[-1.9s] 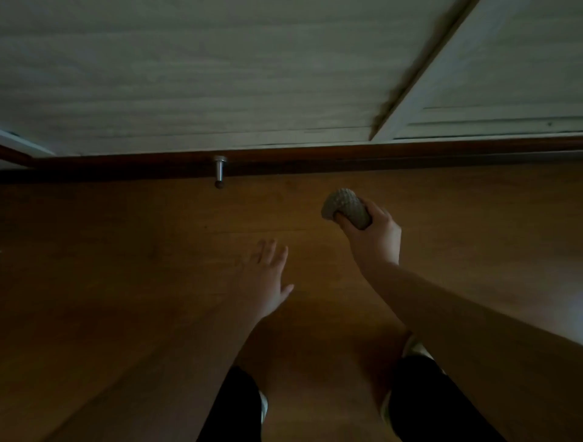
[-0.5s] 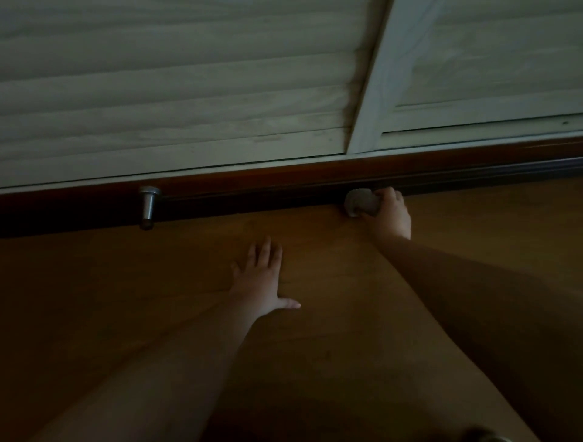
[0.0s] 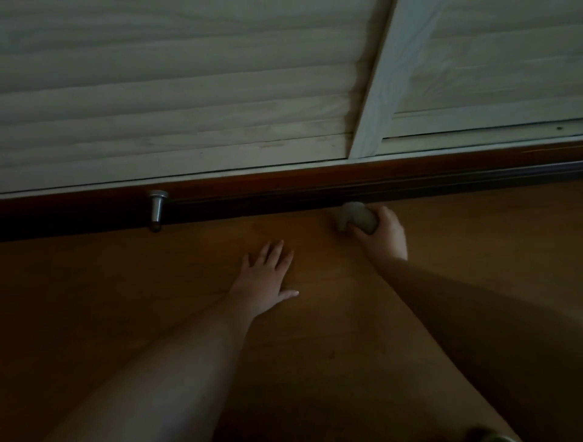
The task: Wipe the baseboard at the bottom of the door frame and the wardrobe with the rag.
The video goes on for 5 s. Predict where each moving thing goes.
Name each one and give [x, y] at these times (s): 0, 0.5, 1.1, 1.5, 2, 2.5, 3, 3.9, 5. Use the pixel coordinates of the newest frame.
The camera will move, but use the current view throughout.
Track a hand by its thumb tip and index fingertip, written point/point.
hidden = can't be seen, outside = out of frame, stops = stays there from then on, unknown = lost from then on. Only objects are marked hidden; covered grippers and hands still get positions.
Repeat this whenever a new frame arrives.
gray textured rag: [357, 216] [265, 208] [356, 201] [410, 193] [324, 205] [253, 199] [366, 186] [407, 219] outside
left hand: [298, 290]/[291, 247] [268, 292]/[252, 251] [312, 278]/[306, 240] [319, 275]/[311, 235] [296, 269]/[279, 234] [273, 286]/[256, 248] [327, 279]/[313, 236] [335, 281]/[325, 239] [521, 276]/[440, 174]
right hand: [351, 229]/[365, 209] [264, 216]/[274, 199] [354, 212]/[363, 194] [408, 203]/[419, 188] [321, 216]/[332, 196] [252, 205]/[265, 191] [362, 194]/[376, 181] [400, 226]/[417, 215] outside

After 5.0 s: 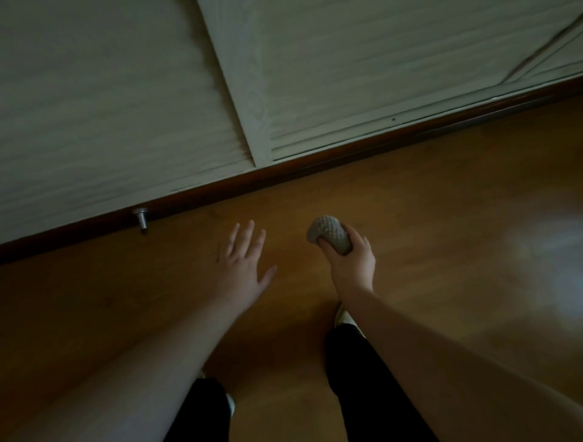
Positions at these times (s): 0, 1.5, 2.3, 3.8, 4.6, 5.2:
gray textured rag: [330, 232] [348, 192] [318, 176] [323, 175] [417, 144] [351, 163]
left hand: [277, 263]/[262, 224] [332, 231]/[313, 210] [329, 229]/[313, 212] [322, 221]/[311, 200] [349, 199]/[335, 181] [334, 203]/[320, 186]
right hand: [324, 239]/[343, 222] [346, 199]/[351, 183] [317, 181]/[325, 170] [322, 181]/[330, 169] [412, 153]/[423, 144] [350, 170]/[356, 156]

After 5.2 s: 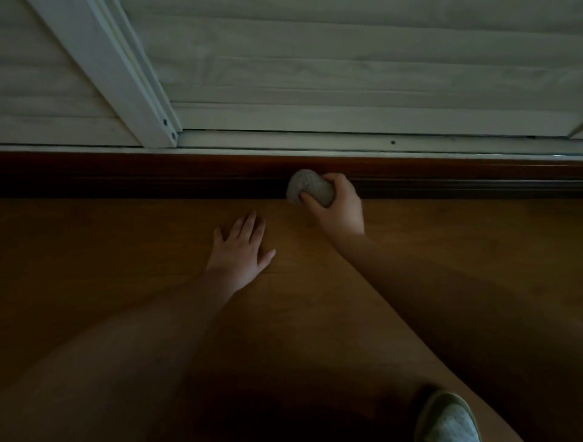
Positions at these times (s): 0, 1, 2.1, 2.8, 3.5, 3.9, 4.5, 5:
gray textured rag: [311, 186] [396, 184] [397, 220] [419, 203] [467, 205] [402, 200] [499, 198] [402, 202]
left hand: [274, 248]/[262, 217] [327, 268]/[323, 231] [349, 294]/[347, 234] [346, 297]/[350, 231] [350, 295]/[353, 230] [354, 280]/[354, 232] [352, 280]/[355, 231] [344, 278]/[347, 235]
right hand: [305, 195]/[321, 178] [391, 190]/[406, 178] [389, 228]/[406, 215] [417, 210]/[428, 194] [464, 210]/[482, 206] [402, 205]/[416, 193] [493, 206]/[512, 199] [399, 210]/[413, 196]

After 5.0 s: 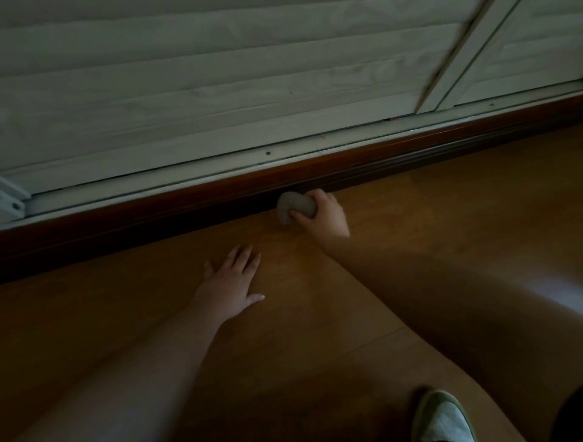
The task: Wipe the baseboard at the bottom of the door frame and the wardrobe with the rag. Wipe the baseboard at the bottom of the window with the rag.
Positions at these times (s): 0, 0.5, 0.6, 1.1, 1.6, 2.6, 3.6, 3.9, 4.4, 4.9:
gray textured rag: [296, 205] [300, 186] [317, 183] [371, 171] [336, 199] hidden hidden hidden hidden hidden
left hand: [264, 294]/[259, 250] [262, 304]/[261, 250] [262, 303]/[263, 250] [263, 301]/[263, 254] [243, 245]/[241, 206] unknown
right hand: [295, 214]/[305, 197] [295, 191]/[305, 180] [312, 188]/[322, 177] [367, 178]/[377, 169] [330, 208]/[348, 199] unknown

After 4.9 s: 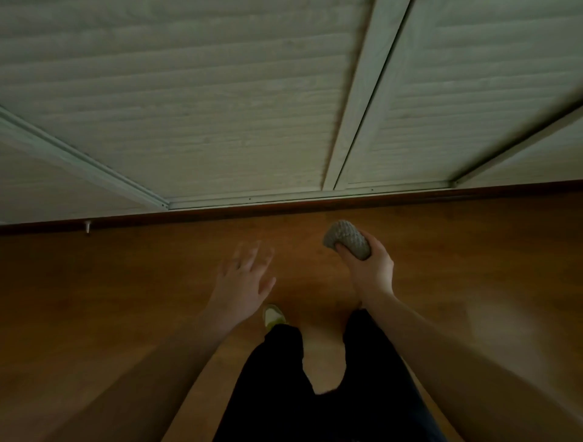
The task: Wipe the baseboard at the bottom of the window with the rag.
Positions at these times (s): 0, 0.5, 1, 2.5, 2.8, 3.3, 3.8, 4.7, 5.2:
gray textured rag: [347, 237] [366, 215] [316, 221] [307, 215] [333, 213] [356, 212] [305, 215] [326, 211] [350, 209]
left hand: [275, 277]/[271, 246] [314, 265]/[303, 240] [297, 254]/[284, 235] [302, 255]/[294, 239] [305, 253]/[295, 236] [304, 249]/[297, 231] [300, 252]/[292, 236] [307, 251]/[301, 234] [308, 246]/[302, 231]
right hand: [340, 243]/[355, 231] [358, 220]/[369, 210] [311, 225]/[321, 215] [305, 219]/[311, 212] [331, 217]/[338, 210] [355, 217]/[363, 211] [303, 219]/[309, 212] [325, 215]/[331, 208] [348, 214]/[357, 209]

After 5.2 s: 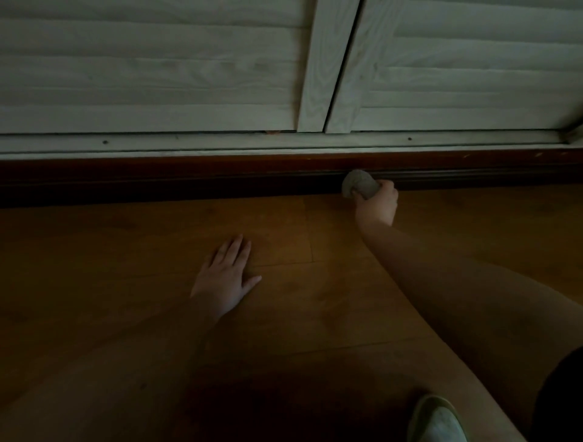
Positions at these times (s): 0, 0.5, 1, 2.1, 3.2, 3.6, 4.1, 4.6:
gray textured rag: [361, 183] [231, 182] [278, 177] [317, 220] outside outside outside [443, 209]
left hand: [261, 273]/[248, 236] [258, 279]/[236, 242] [261, 275]/[238, 240] [258, 281]/[255, 253] unknown
right hand: [356, 194]/[375, 183] [227, 191]/[247, 174] [273, 184]/[290, 172] [308, 227]/[329, 206] outside outside outside [441, 220]/[445, 197]

